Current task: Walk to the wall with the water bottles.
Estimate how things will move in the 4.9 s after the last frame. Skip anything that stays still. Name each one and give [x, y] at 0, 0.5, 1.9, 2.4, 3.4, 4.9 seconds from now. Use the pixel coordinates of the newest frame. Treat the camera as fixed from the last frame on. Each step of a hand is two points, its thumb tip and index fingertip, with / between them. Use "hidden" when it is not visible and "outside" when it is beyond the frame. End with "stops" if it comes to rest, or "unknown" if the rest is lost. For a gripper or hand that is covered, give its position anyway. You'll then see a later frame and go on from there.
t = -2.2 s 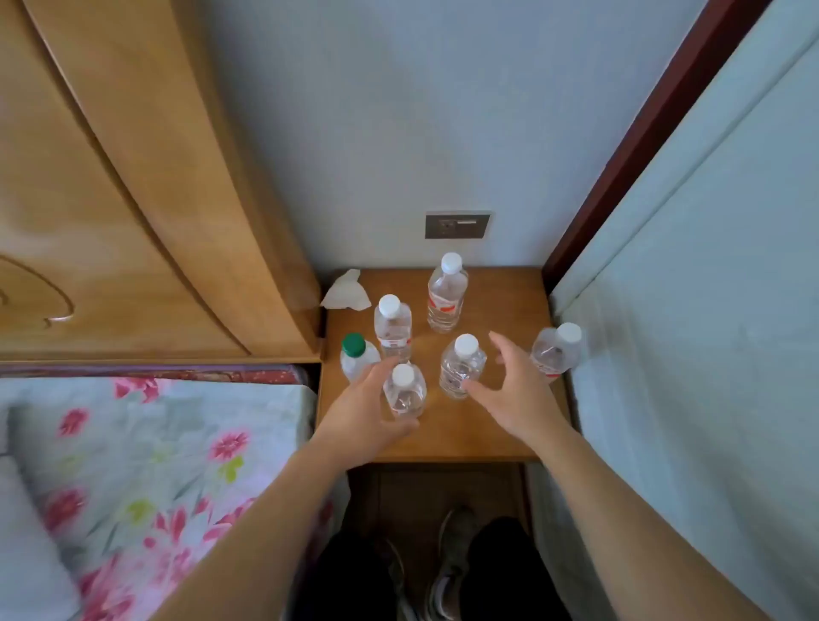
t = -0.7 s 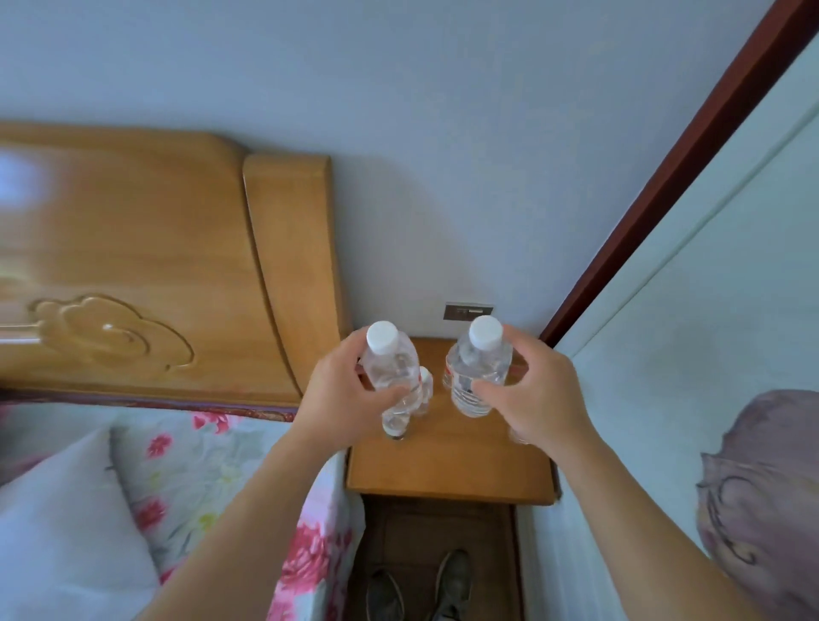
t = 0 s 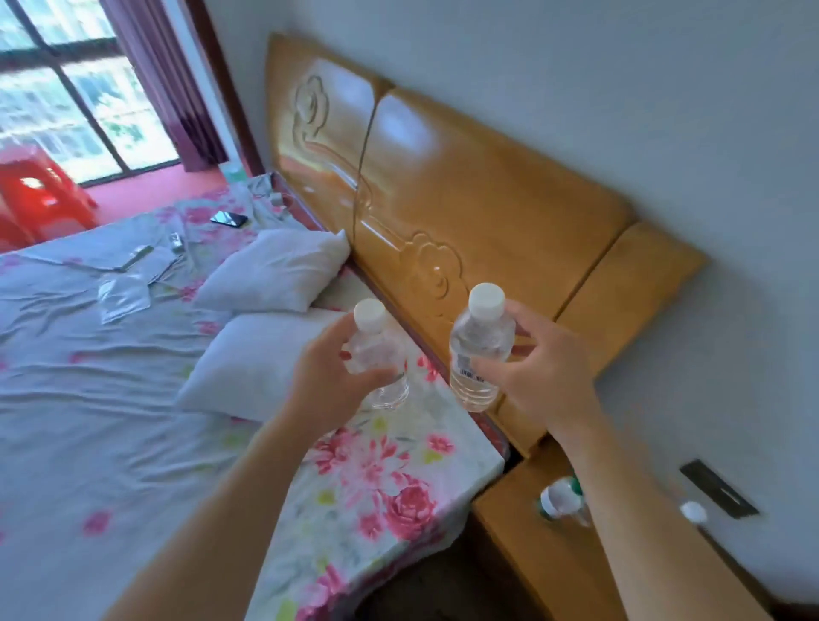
small clear water bottle with white cap: [377, 357] outside hidden hidden hidden hidden
small clear water bottle with white cap: [480, 348] [33, 468] hidden hidden hidden hidden
left hand: [398, 374]/[381, 323] outside unknown
right hand: [472, 360]/[485, 303] [33, 489]/[9, 416] unknown

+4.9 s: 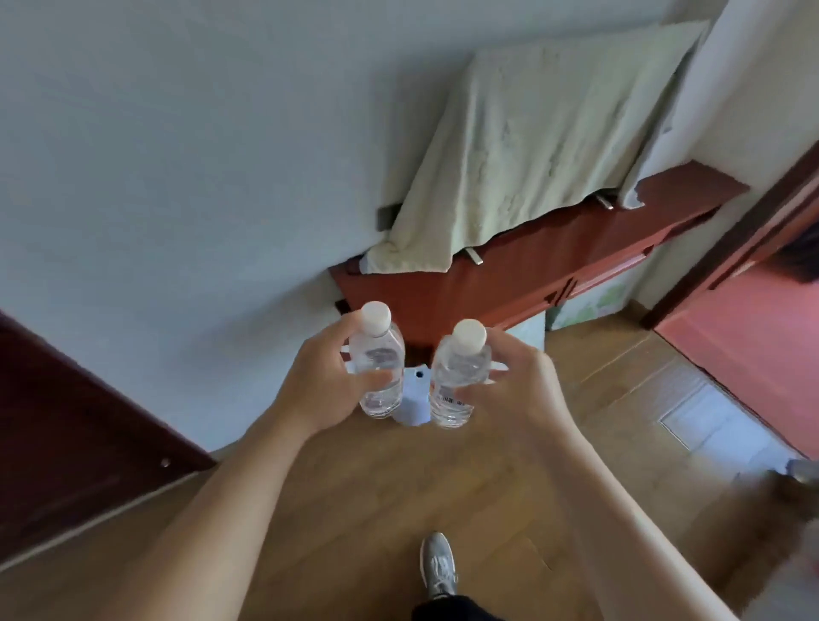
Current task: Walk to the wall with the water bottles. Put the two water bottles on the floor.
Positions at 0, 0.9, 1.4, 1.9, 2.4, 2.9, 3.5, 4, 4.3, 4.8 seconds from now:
small clear water bottle with white cap: [377, 362] [272, 348] [314, 407] [331, 434] [337, 443] stops
small clear water bottle with white cap: [458, 374] [320, 339] [342, 397] [351, 427] [356, 436] stops
left hand: [396, 375]/[385, 322] [291, 355]/[268, 323] [326, 412]/[313, 393] [337, 441]/[330, 423] [345, 450]/[337, 433] [347, 448]/[339, 431] [347, 442]/[329, 421] [306, 406]/[290, 391] [274, 369]/[259, 353] [230, 295]/[216, 280]
right hand: [455, 395]/[462, 337] [323, 352]/[311, 319] [343, 404]/[336, 386] [352, 436]/[347, 420] [358, 443]/[353, 428] [362, 439]/[355, 425] [358, 438]/[353, 413] [327, 402]/[324, 382] [311, 365]/[309, 348] [300, 275]/[297, 258]

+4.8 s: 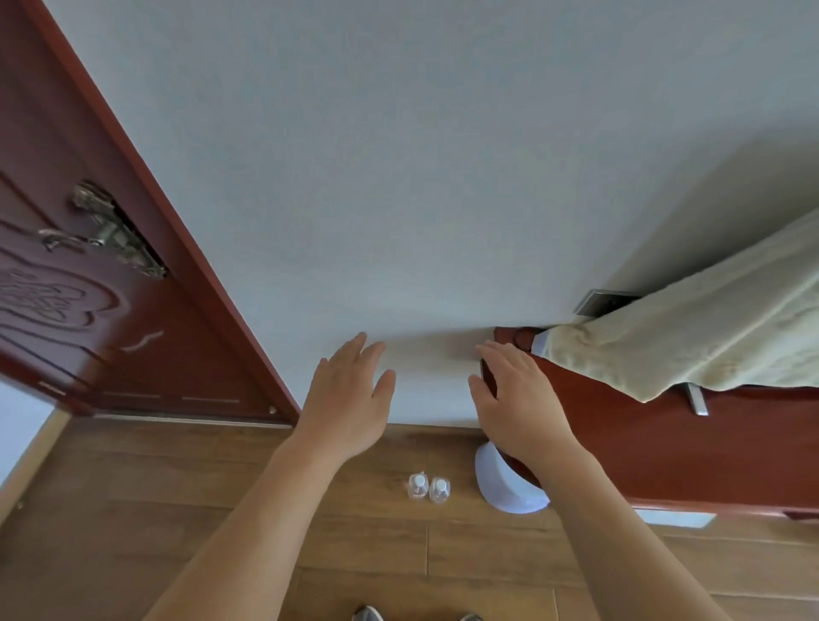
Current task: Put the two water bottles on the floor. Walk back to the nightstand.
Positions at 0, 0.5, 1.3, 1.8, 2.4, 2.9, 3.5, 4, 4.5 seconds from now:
left hand: [387, 366]/[382, 333] [428, 343]/[414, 300] [709, 367]/[708, 326] outside unknown
right hand: [475, 375]/[479, 344] [557, 355]/[553, 326] outside outside unknown

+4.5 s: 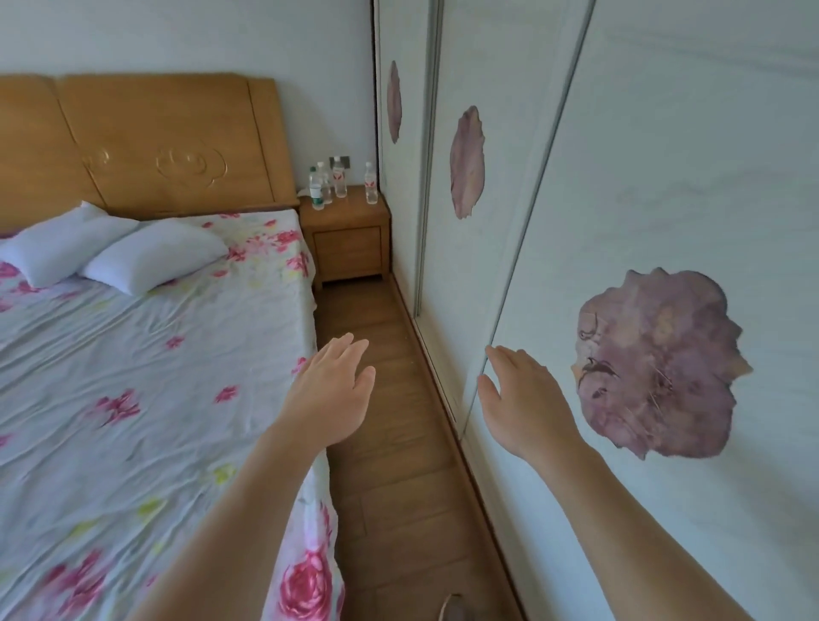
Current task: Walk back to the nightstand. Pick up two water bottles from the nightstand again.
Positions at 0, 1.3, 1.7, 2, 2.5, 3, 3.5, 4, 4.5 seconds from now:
left hand: [373, 362]/[366, 335] [316, 167]/[312, 162] [306, 137]/[302, 136] [303, 129]/[298, 124] [317, 122]/[312, 118] [321, 123]/[317, 120] [337, 146]/[333, 141] [335, 172]/[340, 168] [339, 173]/[343, 165]
right hand: [487, 372]/[489, 348] [369, 157]/[370, 159] [351, 134]/[353, 132] [343, 122]/[347, 120] [348, 120]/[350, 122] [348, 121]/[353, 122] [357, 149]/[366, 145] [363, 175]/[373, 172] [363, 177]/[368, 171]

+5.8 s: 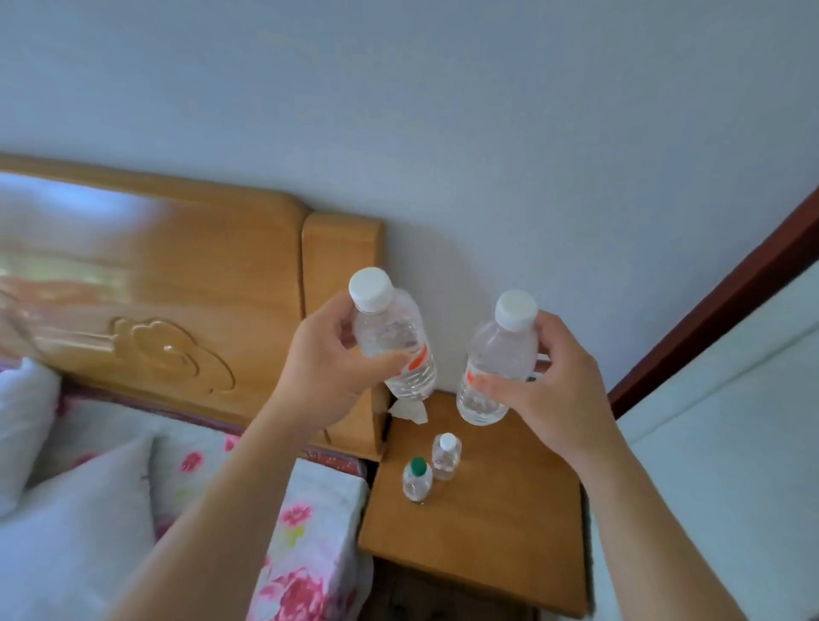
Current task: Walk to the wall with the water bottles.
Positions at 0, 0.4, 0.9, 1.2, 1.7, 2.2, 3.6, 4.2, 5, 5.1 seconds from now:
clear water bottle with red label: [394, 337] [125, 456] hidden hidden hidden hidden hidden hidden hidden hidden
clear water bottle with red label: [496, 360] [270, 398] outside hidden hidden hidden hidden hidden hidden hidden
left hand: [407, 357]/[391, 304] [132, 485]/[82, 432] unknown
right hand: [470, 379]/[504, 317] [224, 451]/[238, 356] outside unknown

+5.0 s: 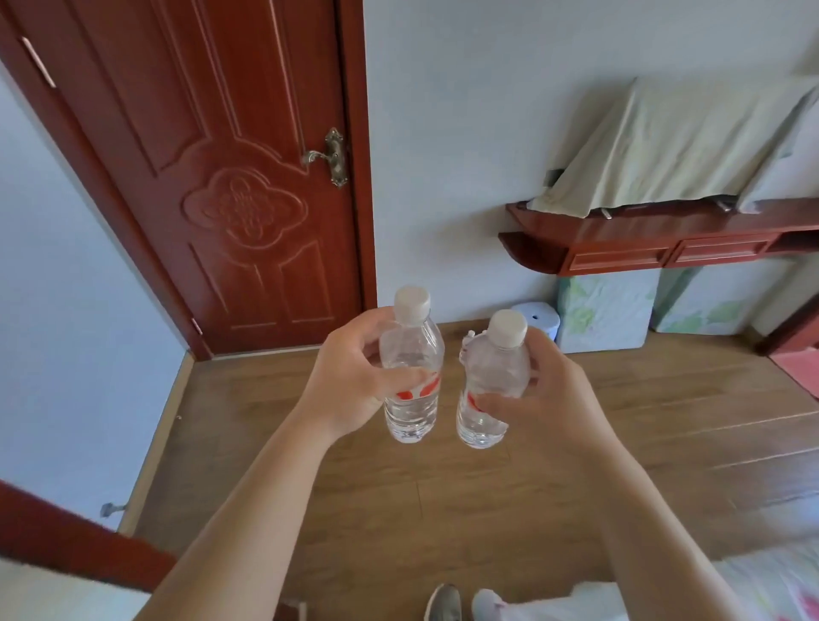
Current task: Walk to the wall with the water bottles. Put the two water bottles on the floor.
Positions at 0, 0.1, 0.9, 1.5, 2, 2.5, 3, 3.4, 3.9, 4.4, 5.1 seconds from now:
clear water bottle with red label: [411, 366] [430, 318] [436, 152] [464, 153] [448, 224] [436, 293] [435, 323] stops
clear water bottle with red label: [493, 380] [495, 334] [472, 169] [486, 164] [465, 228] [449, 297] [448, 328] [449, 339] stops
left hand: [428, 375]/[418, 317] [439, 337]/[433, 288] [444, 180]/[438, 158] [463, 183]/[455, 167] [447, 245]/[440, 232] [438, 308]/[433, 297] [437, 339]/[433, 327] [441, 349]/[437, 338] [440, 350]/[433, 338] [440, 344]/[429, 332] [445, 273]/[436, 263]
right hand: [475, 399]/[495, 341] [477, 357]/[497, 308] [467, 194]/[477, 171] [479, 186]/[483, 171] [460, 244]/[462, 232] [447, 310]/[447, 299] [445, 340]/[447, 330] [448, 351]/[449, 341] [449, 354]/[449, 341] [449, 350]/[449, 336] [456, 279]/[459, 264]

